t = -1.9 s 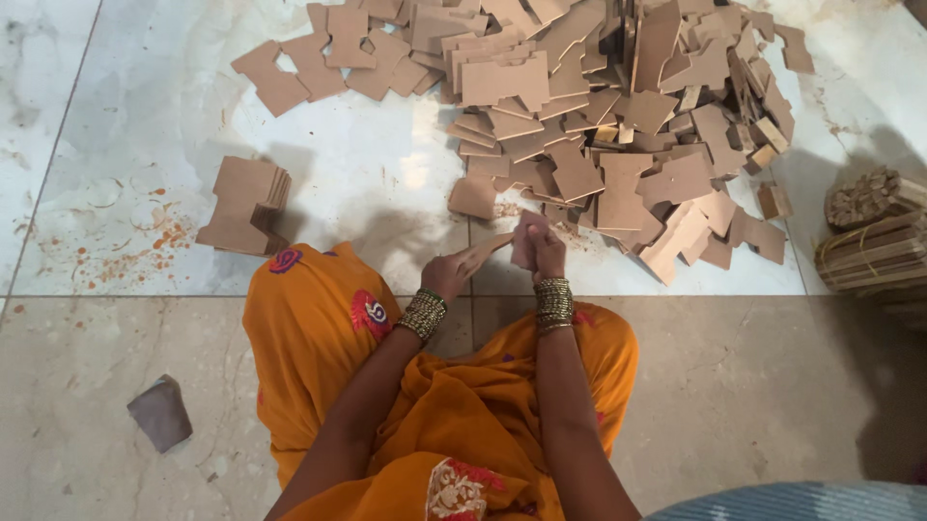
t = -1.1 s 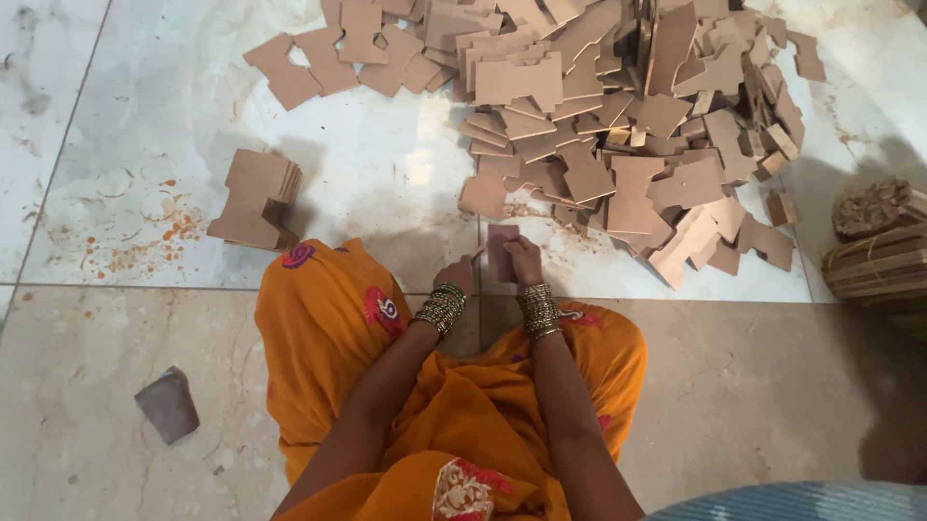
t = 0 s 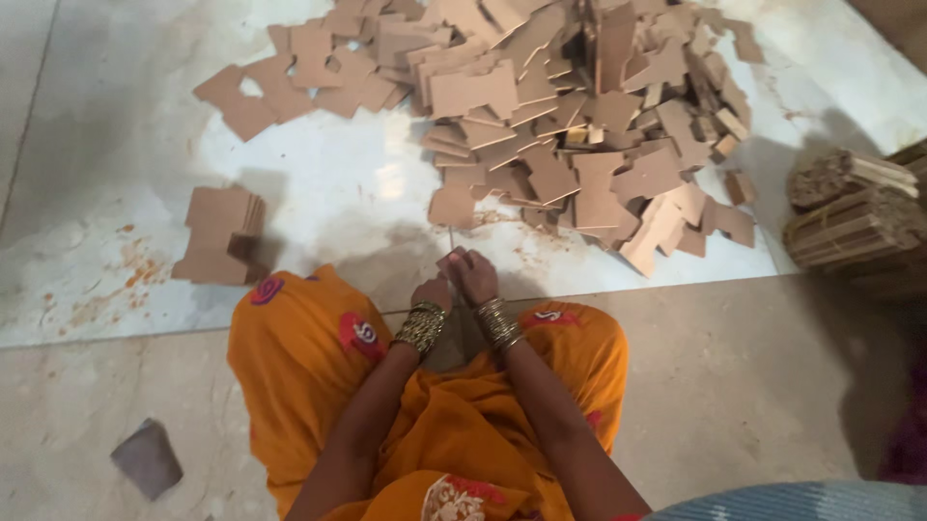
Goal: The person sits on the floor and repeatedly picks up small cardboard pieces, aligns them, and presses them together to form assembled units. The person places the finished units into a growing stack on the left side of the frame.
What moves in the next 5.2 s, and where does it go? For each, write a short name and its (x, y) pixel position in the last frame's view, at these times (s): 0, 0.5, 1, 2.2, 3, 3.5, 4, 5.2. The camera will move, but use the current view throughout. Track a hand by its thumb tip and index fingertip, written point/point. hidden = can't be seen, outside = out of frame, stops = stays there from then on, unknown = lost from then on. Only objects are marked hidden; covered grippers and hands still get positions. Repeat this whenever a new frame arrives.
notched brown cardboard piece: (446, 278) (467, 264) (458, 271) (435, 255) (187, 223) (204, 229) (210, 218) (208, 231)
small purplish sandpaper piece: (452, 265) (483, 258) (467, 254) (504, 248) (499, 252) (497, 255) (492, 257) (602, 238)
left hand: (449, 274)/(449, 267) (461, 280)/(464, 253) (470, 262)/(469, 248) (441, 246)/(437, 231) (178, 226)/(130, 231) (187, 240)/(153, 234) (257, 228)/(177, 219) (436, 271)/(417, 239)
right hand: (444, 241)/(453, 253) (483, 220)/(473, 234) (461, 238)/(466, 226) (499, 223)/(508, 217) (494, 230)/(502, 221) (490, 232)/(498, 223) (485, 234)/(494, 226) (603, 200)/(606, 207)

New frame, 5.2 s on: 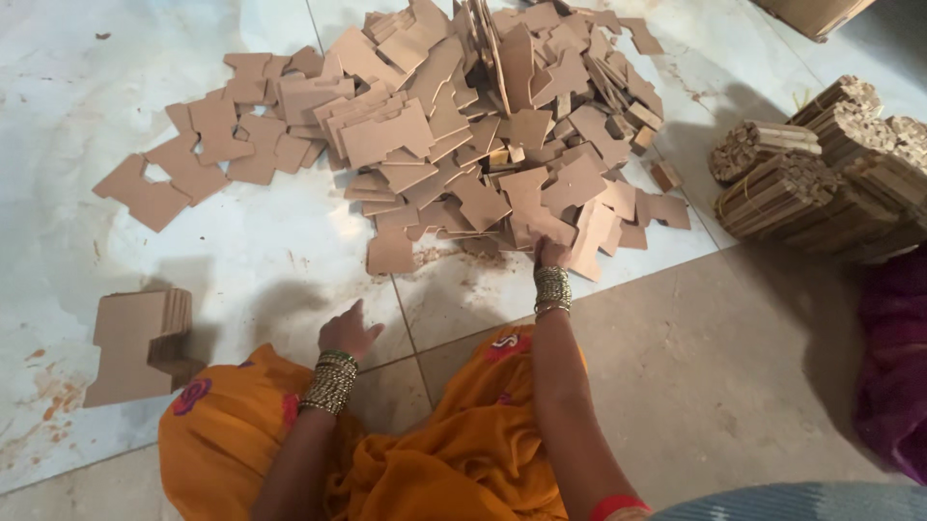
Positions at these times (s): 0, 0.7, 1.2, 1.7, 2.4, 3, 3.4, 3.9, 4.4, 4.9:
small purplish sandpaper piece: (542, 252) (509, 236) (458, 272) (409, 315) (397, 307) (398, 315) (394, 305) (403, 297) (405, 292) (410, 279)
notched brown cardboard piece: (533, 205) (512, 193) (418, 213) (362, 280) (378, 284) (377, 286) (378, 285) (380, 284) (380, 288) (390, 301)
left hand: (386, 320)/(360, 292) (390, 317)/(376, 290) (367, 295)/(353, 281) (364, 274)/(362, 294) (396, 290)/(375, 271) (363, 270)/(380, 302) (363, 265)/(378, 298) (373, 266)/(379, 285) (370, 263)/(384, 297) (385, 269)/(387, 299)
right hand: (534, 215)/(540, 221) (519, 204)/(524, 212) (447, 249)/(461, 250) (391, 290)/(401, 295) (379, 285)/(401, 301) (384, 295)/(399, 309) (378, 288)/(395, 302) (397, 262)/(410, 287) (390, 283)/(392, 274) (400, 274)/(417, 278)

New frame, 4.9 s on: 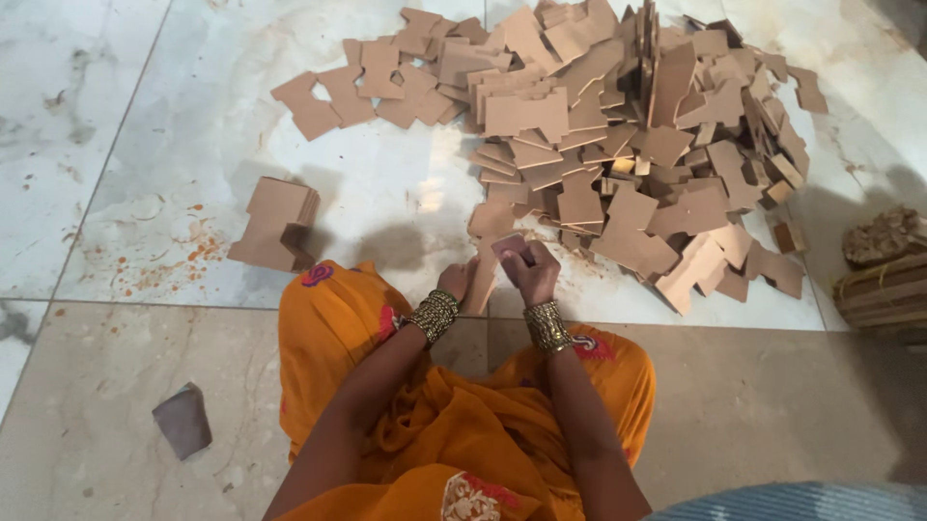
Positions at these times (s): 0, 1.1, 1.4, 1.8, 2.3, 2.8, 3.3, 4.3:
small purplish sandpaper piece: (510, 255) (522, 252) (511, 262) (551, 241) (541, 245) (532, 250) (540, 255) (506, 274)
left hand: (492, 238)/(480, 267) (491, 238)/(486, 279) (491, 238)/(478, 275) (491, 238)/(477, 273) (495, 242)/(484, 279) (493, 244)/(491, 282) (512, 255)/(501, 262) (514, 285)/(497, 251)
right hand: (503, 247)/(517, 256) (523, 242)/(533, 239) (507, 250)/(510, 249) (545, 230)/(552, 231) (537, 228)/(544, 228) (531, 231)/(537, 234) (543, 219)/(534, 224) (498, 251)/(494, 245)

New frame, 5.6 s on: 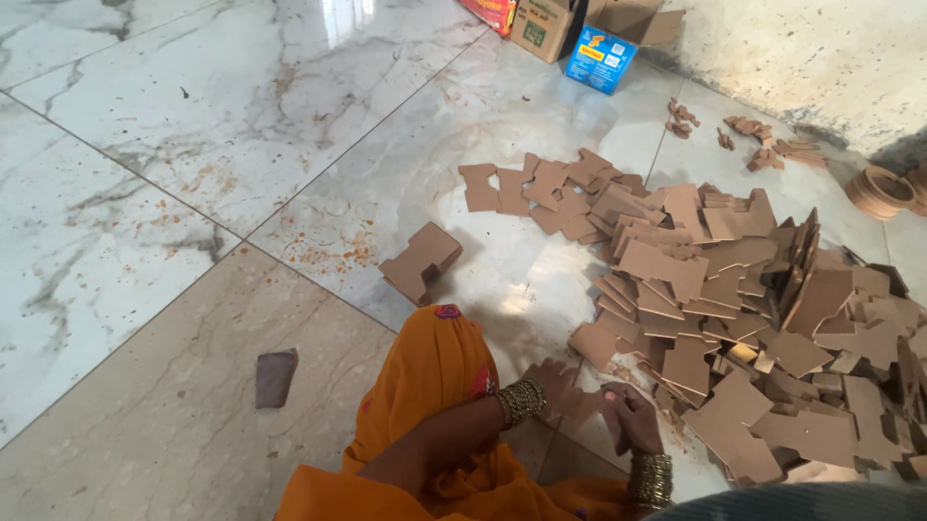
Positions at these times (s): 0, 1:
left hand: (566, 415)/(584, 372) (557, 413)/(561, 390)
right hand: (604, 387)/(600, 379) (591, 412)/(600, 411)

